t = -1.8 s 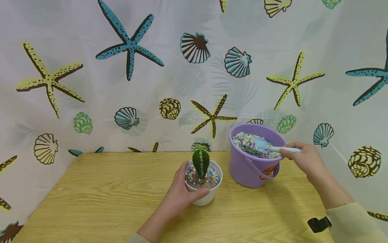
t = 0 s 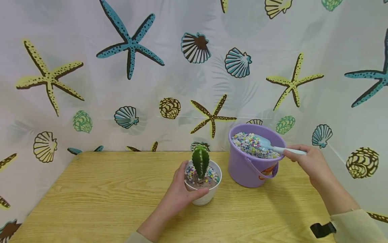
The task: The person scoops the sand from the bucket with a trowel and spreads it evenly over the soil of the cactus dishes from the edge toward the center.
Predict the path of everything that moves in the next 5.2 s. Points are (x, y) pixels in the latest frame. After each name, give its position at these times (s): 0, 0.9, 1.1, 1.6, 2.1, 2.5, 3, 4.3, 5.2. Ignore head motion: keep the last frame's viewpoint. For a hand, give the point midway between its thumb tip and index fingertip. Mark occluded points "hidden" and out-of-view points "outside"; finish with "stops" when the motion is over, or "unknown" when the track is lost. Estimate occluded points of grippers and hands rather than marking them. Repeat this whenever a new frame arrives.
light blue plastic trowel: (274, 148) (274, 149) (272, 149) (264, 154) (256, 160) (250, 164) (245, 169) (239, 172) (238, 170)
right hand: (264, 148) (264, 148) (263, 149) (257, 152) (251, 157) (245, 162) (241, 165) (236, 168) (235, 166)

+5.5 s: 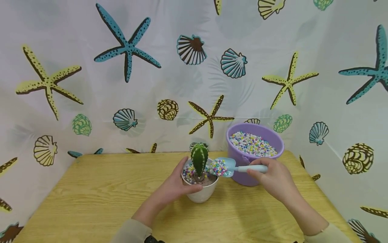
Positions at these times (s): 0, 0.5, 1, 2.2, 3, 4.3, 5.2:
light blue plastic trowel: (236, 169) (235, 168) (235, 168) (234, 167) (233, 166) (229, 166) (228, 165)

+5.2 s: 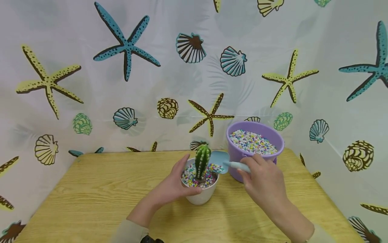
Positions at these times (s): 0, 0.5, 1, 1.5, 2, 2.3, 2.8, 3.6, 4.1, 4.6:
light blue plastic trowel: (228, 163) (227, 163) (225, 164) (226, 163) (225, 163) (226, 163) (229, 161) (258, 140) (267, 131) (268, 129)
right hand: (226, 164) (224, 164) (223, 165) (224, 165) (222, 164) (222, 164) (227, 162) (254, 143) (261, 133) (260, 130)

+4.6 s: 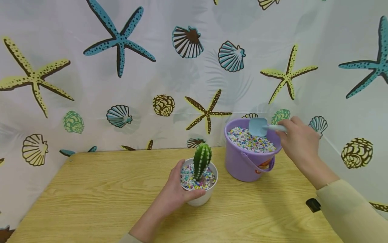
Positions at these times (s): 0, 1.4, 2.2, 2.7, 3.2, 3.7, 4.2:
light blue plastic trowel: (267, 127) (261, 131) (260, 137) stops
right hand: (258, 128) (253, 131) (251, 136) stops

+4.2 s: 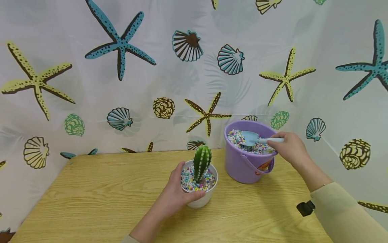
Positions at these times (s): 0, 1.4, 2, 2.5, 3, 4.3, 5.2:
light blue plastic trowel: (260, 140) (268, 141) (269, 143) (270, 144) (270, 144) (256, 156) (240, 170)
right hand: (251, 140) (258, 140) (259, 142) (261, 142) (261, 143) (252, 154) (237, 166)

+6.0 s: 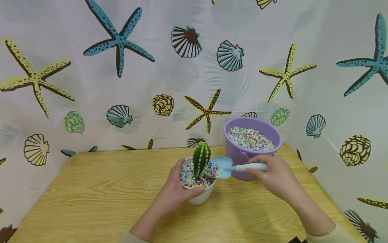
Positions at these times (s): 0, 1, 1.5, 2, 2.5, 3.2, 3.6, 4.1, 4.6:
light blue plastic trowel: (234, 168) (232, 167) (231, 165) (230, 165) (229, 164) stops

